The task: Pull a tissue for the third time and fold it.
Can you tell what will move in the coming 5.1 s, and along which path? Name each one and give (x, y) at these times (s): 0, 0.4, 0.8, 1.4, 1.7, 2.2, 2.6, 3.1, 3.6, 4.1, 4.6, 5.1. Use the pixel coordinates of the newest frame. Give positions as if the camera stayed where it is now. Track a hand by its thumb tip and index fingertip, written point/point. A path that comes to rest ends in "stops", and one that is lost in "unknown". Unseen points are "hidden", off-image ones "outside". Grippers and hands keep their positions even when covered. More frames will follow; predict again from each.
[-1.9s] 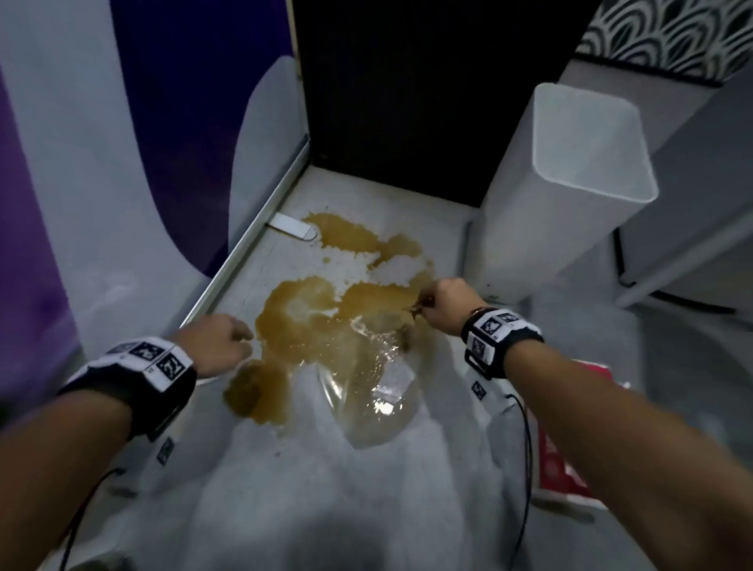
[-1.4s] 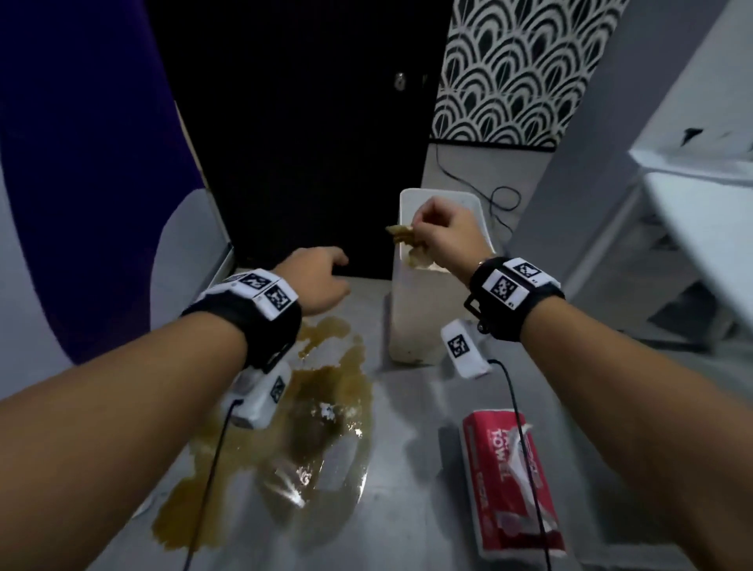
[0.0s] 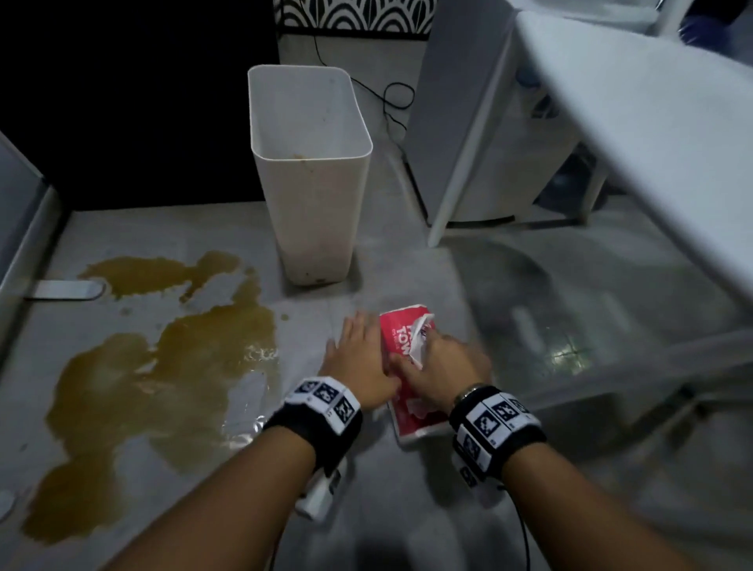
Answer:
white paper tissue: (420, 338) (425, 343) (428, 349) (427, 343) (432, 330) (428, 337) (419, 338) (408, 327) (402, 252) (216, 371) (146, 433) (159, 513)
left hand: (406, 375)/(375, 305) (440, 443)/(393, 338) (452, 438)/(393, 345) (450, 427)/(387, 343) (469, 425)/(407, 340) (469, 415)/(416, 329) (439, 394)/(385, 325) (430, 411)/(373, 332) (406, 397)/(367, 334) (169, 393)/(172, 381) (51, 458)/(66, 445) (156, 473)/(169, 462)
right hand: (392, 354)/(427, 337) (416, 324)/(436, 351) (417, 323)/(437, 354) (420, 309)/(444, 332) (412, 326)/(449, 342) (437, 337)/(428, 340) (449, 338)/(442, 346) (438, 305)/(431, 311) (421, 239)/(427, 251) (265, 331)/(260, 330) (247, 377)/(227, 383) (202, 413)/(178, 391)

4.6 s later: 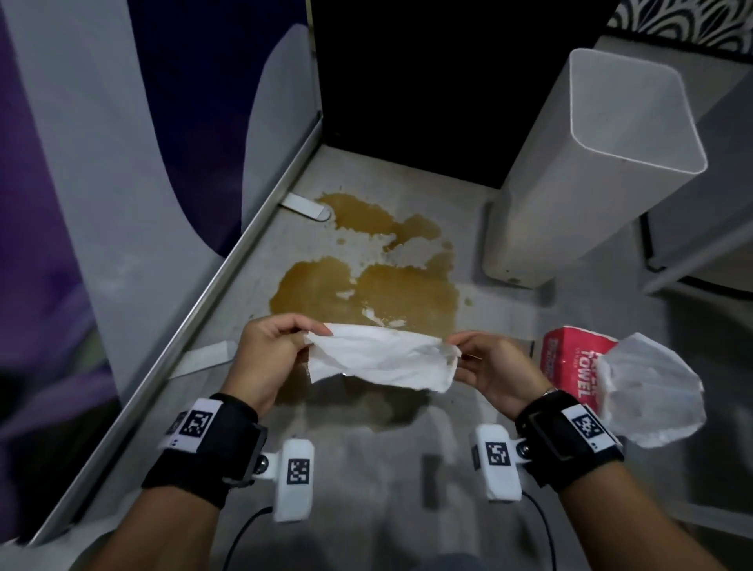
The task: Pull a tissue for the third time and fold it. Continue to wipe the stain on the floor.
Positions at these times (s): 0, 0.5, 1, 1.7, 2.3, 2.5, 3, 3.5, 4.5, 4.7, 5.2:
white paper tissue: (382, 357) (367, 427) (383, 414) (418, 429) (429, 387) (401, 406) (372, 341) (359, 287) (312, 311) (309, 326) (263, 371)
left hand: (308, 340)/(328, 336) (377, 393)/(376, 387) (361, 400)/(372, 402) (348, 413)/(363, 393) (238, 418)/(204, 391) (244, 421)/(207, 392) (250, 412)/(206, 391) (297, 443)/(203, 387) stops
right hand: (460, 347)/(447, 344) (408, 359)/(393, 330) (385, 411)/(383, 402) (421, 419)/(414, 409) (405, 406)/(413, 375) (379, 426)/(381, 391) (349, 360)/(352, 333) (349, 282)/(352, 275) (287, 339)/(285, 312) (283, 338)/(280, 322) (264, 335)/(257, 328)

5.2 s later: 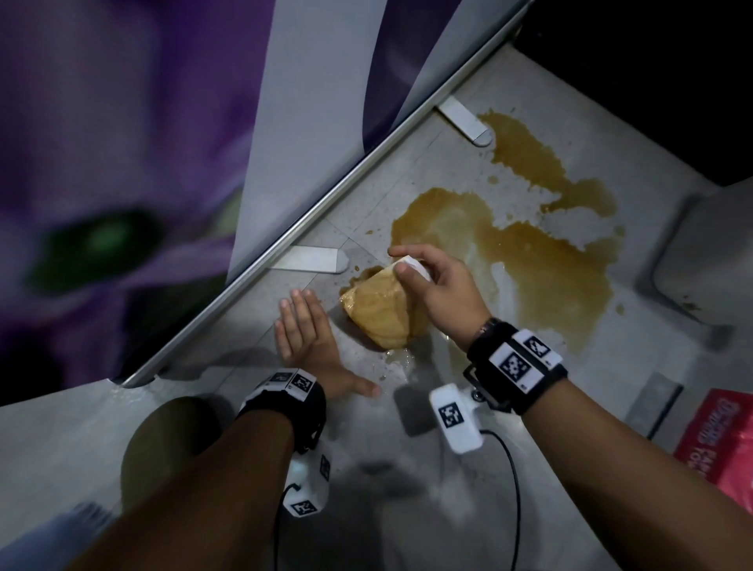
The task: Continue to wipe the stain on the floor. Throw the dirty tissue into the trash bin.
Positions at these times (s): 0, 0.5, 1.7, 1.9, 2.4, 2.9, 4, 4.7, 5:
white paper tissue: (384, 304) (370, 298) (393, 285) (388, 295) (378, 305) (524, 241) (730, 274) hidden hidden
left hand: (390, 387)/(304, 288) (388, 386)/(302, 289) (389, 388)/(305, 289) (389, 388)/(303, 289) (391, 389)/(306, 289) (395, 393)/(309, 289) (426, 298)/(394, 266) outside outside
right hand: (399, 264)/(392, 252) (370, 313)/(386, 275) (400, 271)/(398, 251) (391, 300)/(386, 279) (388, 329)/(368, 305) (543, 270)/(521, 250) (731, 280)/(724, 253) outside outside

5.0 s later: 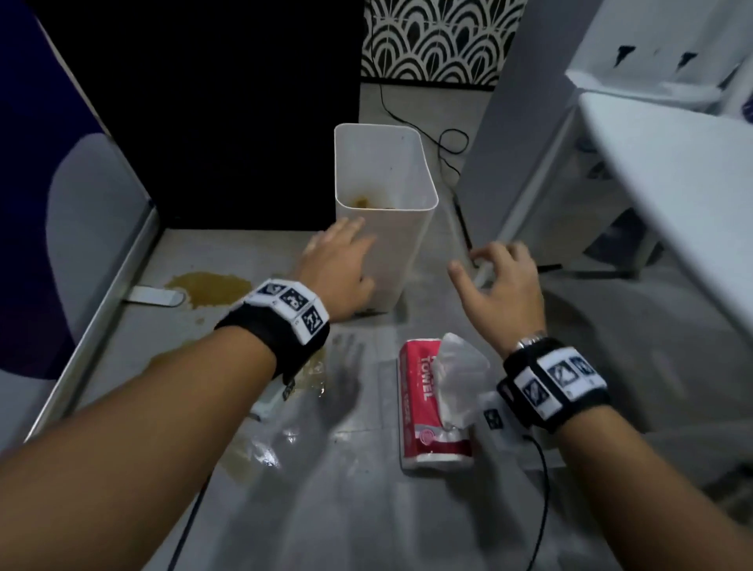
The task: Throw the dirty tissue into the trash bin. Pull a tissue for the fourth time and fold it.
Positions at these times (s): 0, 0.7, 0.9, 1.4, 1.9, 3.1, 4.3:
white paper tissue: (460, 379) (452, 385) (452, 384) (474, 367) (408, 317) (238, 496) (258, 511)
left hand: (368, 277)/(373, 227) (477, 470)/(417, 366) (474, 465)/(413, 366) (473, 465)/(410, 364) (333, 354)/(350, 351) (176, 479)/(185, 455) (220, 491)/(218, 493)
right hand: (452, 266)/(468, 263) (462, 356)/(476, 380) (461, 349)/(480, 378) (480, 325)/(512, 362) (433, 288)/(396, 301) (246, 427)/(237, 398) (246, 496)/(253, 481)

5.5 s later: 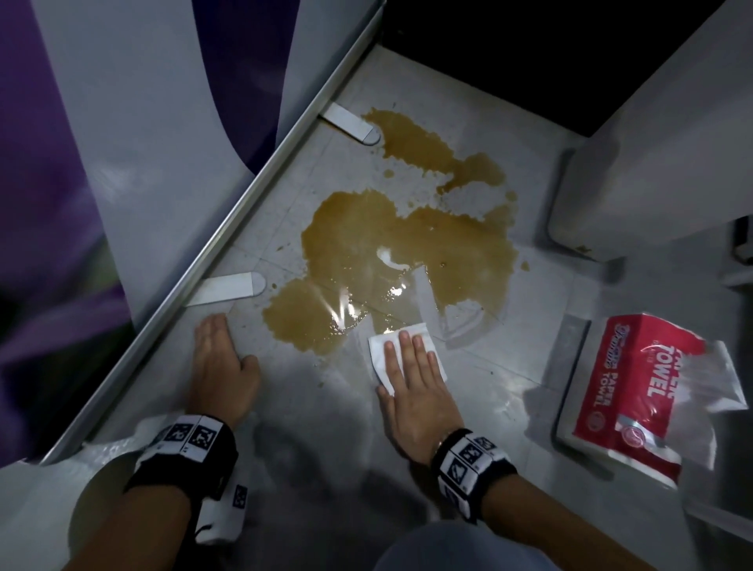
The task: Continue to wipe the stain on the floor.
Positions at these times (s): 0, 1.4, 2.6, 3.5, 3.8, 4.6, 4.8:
white paper tissue: (404, 357) (382, 201) (324, 270) (330, 289) (282, 297) (305, 298) (325, 245)
left hand: (244, 360)/(216, 318) (215, 346)/(199, 318) (217, 331)/(212, 306) (294, 378)/(197, 316) stops
right hand: (385, 384)/(394, 344) (359, 219)/(366, 193) (324, 264)/(318, 272) (318, 323)/(310, 300) (301, 299)/(284, 286) (304, 266)/(291, 263) (339, 224)/(343, 201)

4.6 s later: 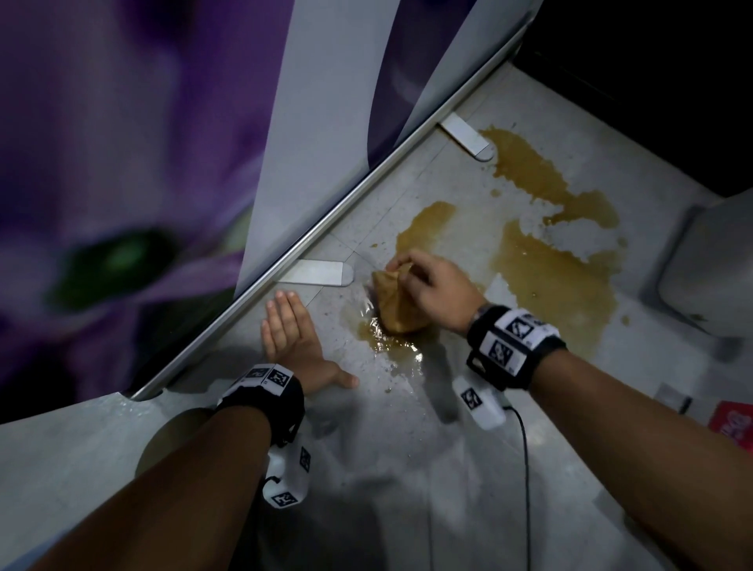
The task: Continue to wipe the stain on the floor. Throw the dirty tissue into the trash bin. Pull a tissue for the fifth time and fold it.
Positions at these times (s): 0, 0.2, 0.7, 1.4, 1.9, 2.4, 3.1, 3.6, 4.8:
white paper tissue: (398, 300) (422, 251) (427, 253) (407, 276) (441, 346) (554, 273) (532, 325) outside hidden
left hand: (364, 380)/(288, 291) (363, 380)/(287, 292) (363, 379)/(287, 291) (364, 381)/(289, 291) (366, 383)/(288, 292) (365, 384)/(293, 294) (355, 373)/(287, 294) (640, 235)/(636, 197) outside
right hand: (404, 268)/(392, 262) (443, 234)/(450, 212) (435, 253)/(425, 246) (412, 311)/(388, 283) (459, 339)/(433, 334) (561, 287)/(562, 259) (537, 341)/(528, 331) outside outside

